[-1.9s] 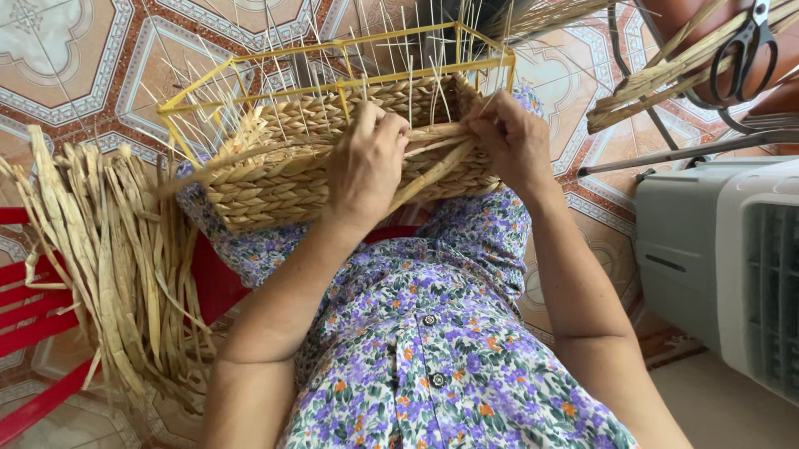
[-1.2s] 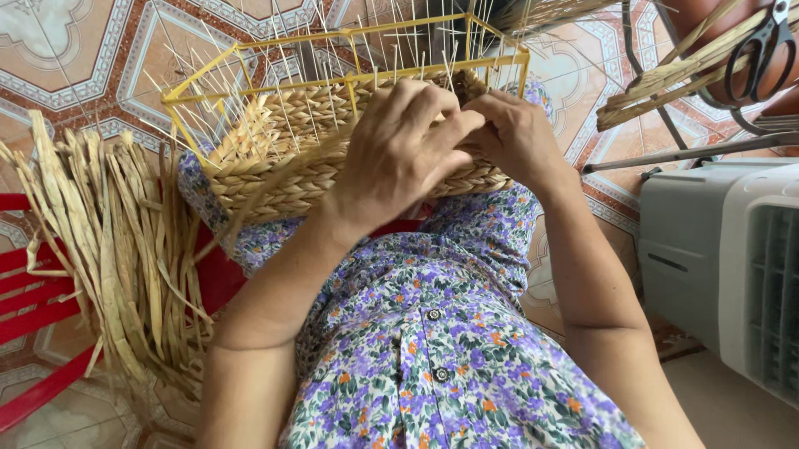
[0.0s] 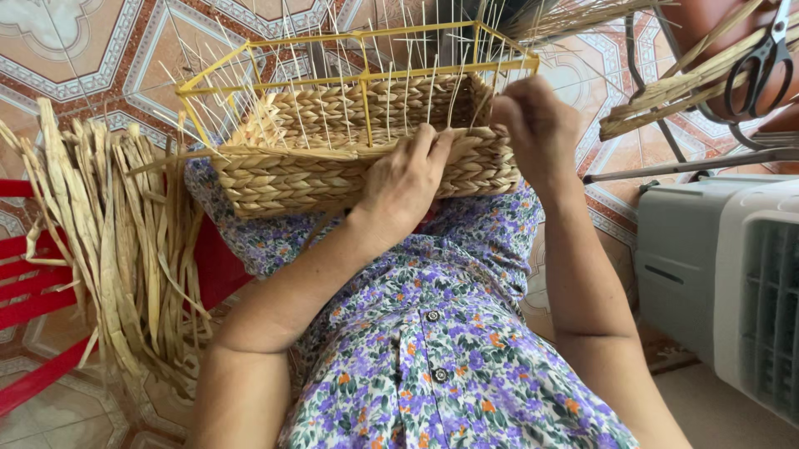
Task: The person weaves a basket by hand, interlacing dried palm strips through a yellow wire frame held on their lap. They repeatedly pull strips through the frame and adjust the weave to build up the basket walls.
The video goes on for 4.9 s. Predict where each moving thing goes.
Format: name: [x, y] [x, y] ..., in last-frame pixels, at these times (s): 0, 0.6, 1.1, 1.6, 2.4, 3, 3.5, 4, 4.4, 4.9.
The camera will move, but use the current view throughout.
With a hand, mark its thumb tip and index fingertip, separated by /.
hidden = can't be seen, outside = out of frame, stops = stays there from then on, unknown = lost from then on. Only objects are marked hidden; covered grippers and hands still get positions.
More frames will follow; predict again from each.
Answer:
pale dried palm strip: [256, 153] [259, 145] [284, 103] [311, 246] [247, 157] [312, 116] [257, 135] [259, 164] [391, 139] [255, 163]
thin brownish palm strip: [322, 227] [303, 221] [288, 191] [272, 158] [235, 122] [206, 94] [296, 160] [303, 172] [226, 124] [325, 120]
left hand: [427, 158]/[448, 129] [443, 132]/[437, 147] [468, 139]/[445, 124] [464, 151]/[465, 139] [422, 132]/[423, 125] [429, 134]/[428, 133] [437, 157]/[435, 141] [392, 160]/[424, 130] [379, 140]/[370, 126] [424, 93]/[421, 85]
right hand: [499, 96]/[503, 96] [462, 132]/[458, 127] [466, 121]/[474, 111] [461, 117]/[458, 112] [459, 128]/[451, 109] [450, 120]/[453, 107] [437, 128]/[442, 126] [438, 119]/[444, 113] [419, 143]/[416, 127] [446, 117]/[444, 111]

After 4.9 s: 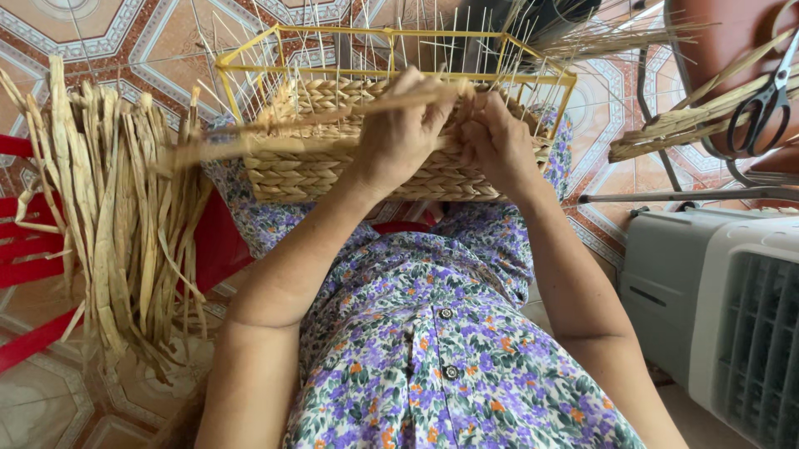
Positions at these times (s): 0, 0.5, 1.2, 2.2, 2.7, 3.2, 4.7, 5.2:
woven basket with yellow wire frame: [393, 122] [398, 124] [399, 124] [398, 118] [399, 118] [399, 117] [403, 123] [418, 123]
pale dried palm strip: [275, 147] [409, 187] [329, 78] [225, 207] [174, 141] [304, 271] [353, 236] [353, 236]
thin brownish palm strip: [350, 112] [302, 134] [253, 143] [403, 149] [376, 53] outside [375, 129] [298, 142]
left hand: [454, 96]/[451, 89] [382, 145]/[379, 134] [432, 143]/[406, 130] [399, 168]/[382, 118] [389, 124]/[374, 108] [392, 122]/[392, 114] [345, 130]/[347, 117] [253, 164]/[224, 130]
right hand: [469, 122]/[468, 116] [448, 130]/[452, 121] [433, 130]/[434, 121] [432, 117]/[434, 112] [409, 136]/[409, 119] [421, 112]/[420, 98] [554, 142]/[569, 115] [566, 132]/[567, 111]

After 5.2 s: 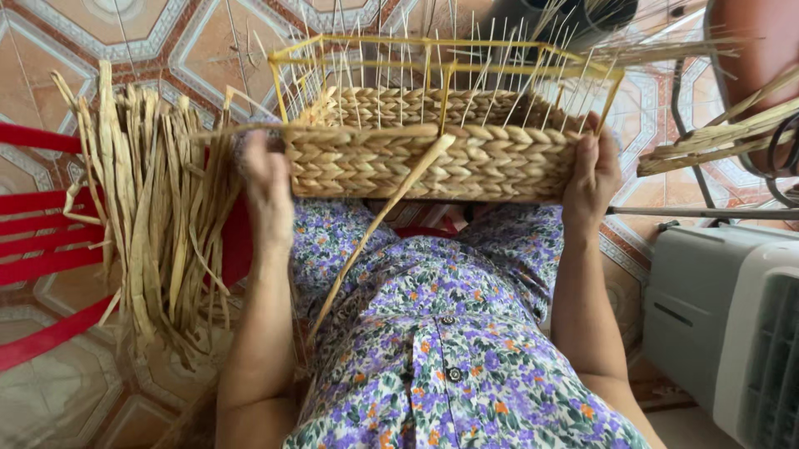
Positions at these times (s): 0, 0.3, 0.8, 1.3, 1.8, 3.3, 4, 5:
pale dried palm strip: [372, 228] [372, 228] [357, 260] [238, 81] [409, 81] [235, 134] [220, 164] [218, 134]
thin brownish palm strip: [325, 130] [325, 130] [298, 140] [258, 133] hidden [260, 121] [236, 136] [239, 157]
left hand: [277, 160]/[251, 126] [346, 200]/[287, 153] [422, 164]/[433, 117] [416, 118]/[396, 112] [442, 137]/[438, 138] [370, 138]/[359, 112] [352, 161]/[345, 162] [360, 143]/[356, 134]
right hand: [590, 137]/[592, 116] [595, 141]/[596, 123] [519, 130]/[517, 113] [429, 127]/[432, 116] [440, 119]/[443, 118] [403, 137]/[398, 129] [380, 157]/[376, 137] [394, 135]/[393, 127]

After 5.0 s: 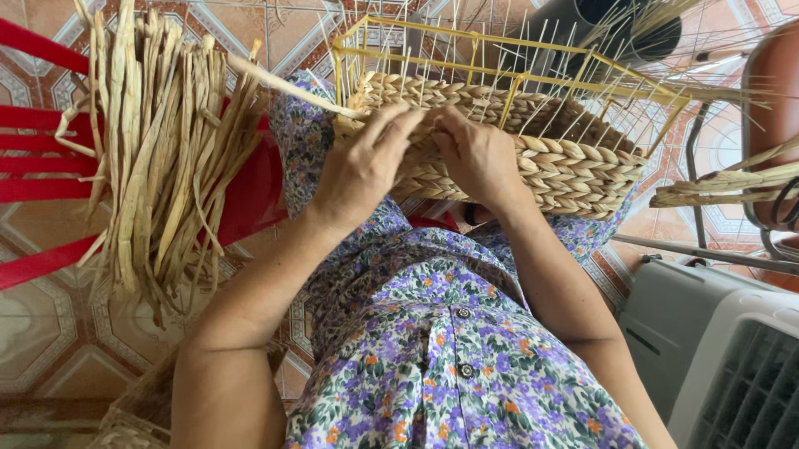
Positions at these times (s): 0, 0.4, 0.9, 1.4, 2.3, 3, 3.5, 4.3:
pale dried palm strip: [300, 94] [329, 83] [368, 69] [333, 103] hidden [321, 124] hidden hidden
thin brownish palm strip: [305, 122] [303, 130] [274, 109] [305, 92] [362, 60] [330, 105] [308, 136] [406, 70]
left hand: [413, 131]/[411, 121] [388, 150]/[401, 123] [423, 119]/[408, 110] [403, 138]/[403, 128] [399, 115]/[376, 111] [376, 141]/[365, 114] [379, 154]/[382, 121] [392, 120]/[387, 121]
right hand: [441, 129]/[441, 120] [449, 111]/[457, 105] [425, 118]/[429, 110] [422, 125]/[422, 125] [409, 117]/[412, 113] [410, 120]/[406, 114] [418, 100]/[429, 94] [402, 110]/[405, 107]

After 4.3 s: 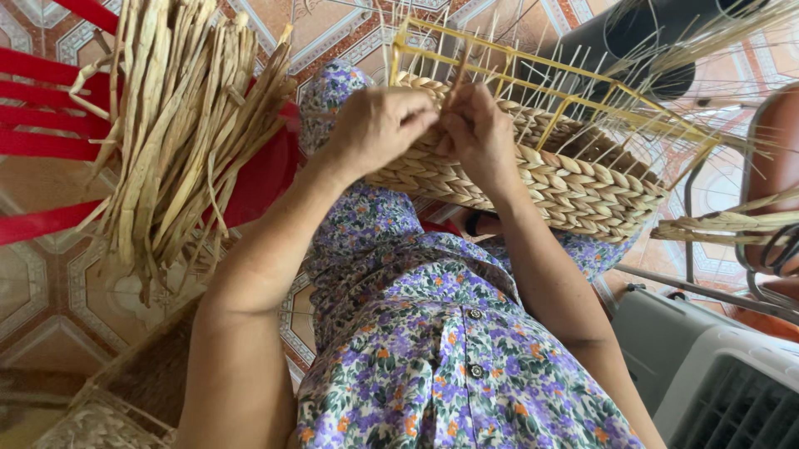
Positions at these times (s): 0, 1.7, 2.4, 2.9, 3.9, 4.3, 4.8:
pale dried palm strip: hidden [380, 146] [412, 140] hidden hidden hidden hidden
thin brownish palm strip: [458, 75] [376, 106] [387, 102] [365, 92] [370, 70] [379, 69] [390, 68]
long tan palm strip: hidden hidden [285, 137] [258, 159] [264, 105] [240, 138] [247, 139]
right hand: [447, 113]/[451, 110] [453, 132]/[455, 125] [434, 126]/[423, 107] [454, 113]/[461, 97] [453, 137]/[456, 136] [458, 94]/[460, 100] [429, 111]/[432, 102]

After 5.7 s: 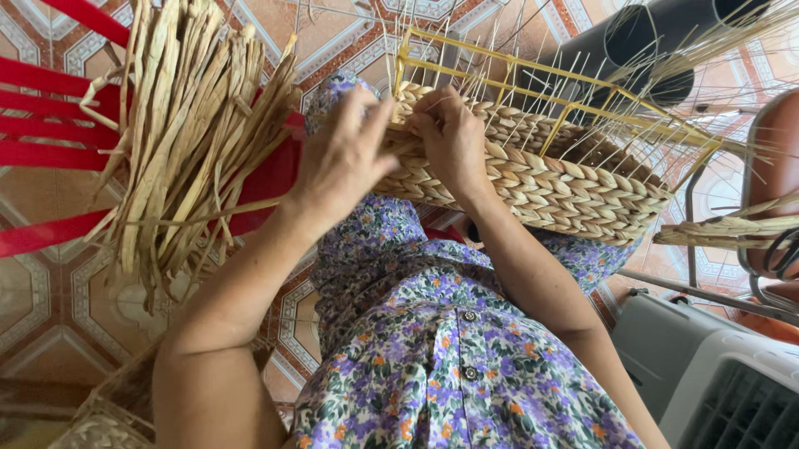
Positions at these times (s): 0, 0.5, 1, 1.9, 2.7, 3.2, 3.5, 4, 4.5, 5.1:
long tan palm strip: [243, 208] [239, 44] [395, 48] [430, 43] [483, 38] [315, 115] [246, 93] [244, 101] [215, 111] [467, 156]
left hand: [381, 140]/[381, 108] [378, 123]/[368, 105] [382, 134]/[375, 127] [382, 107]/[391, 104] [345, 87]/[364, 87] [271, 88]/[285, 95] [271, 105]/[291, 118] [384, 149]/[376, 120] [381, 117]/[377, 111] [369, 34]/[371, 15]
right hand: [417, 109]/[422, 104] [391, 130]/[394, 115] [412, 113]/[419, 97] [408, 128]/[399, 114] [507, 154]/[500, 155] [504, 154]/[495, 153] [455, 137]/[455, 128] [410, 110]/[408, 104] [401, 112]/[406, 103] [589, 147]/[613, 160]

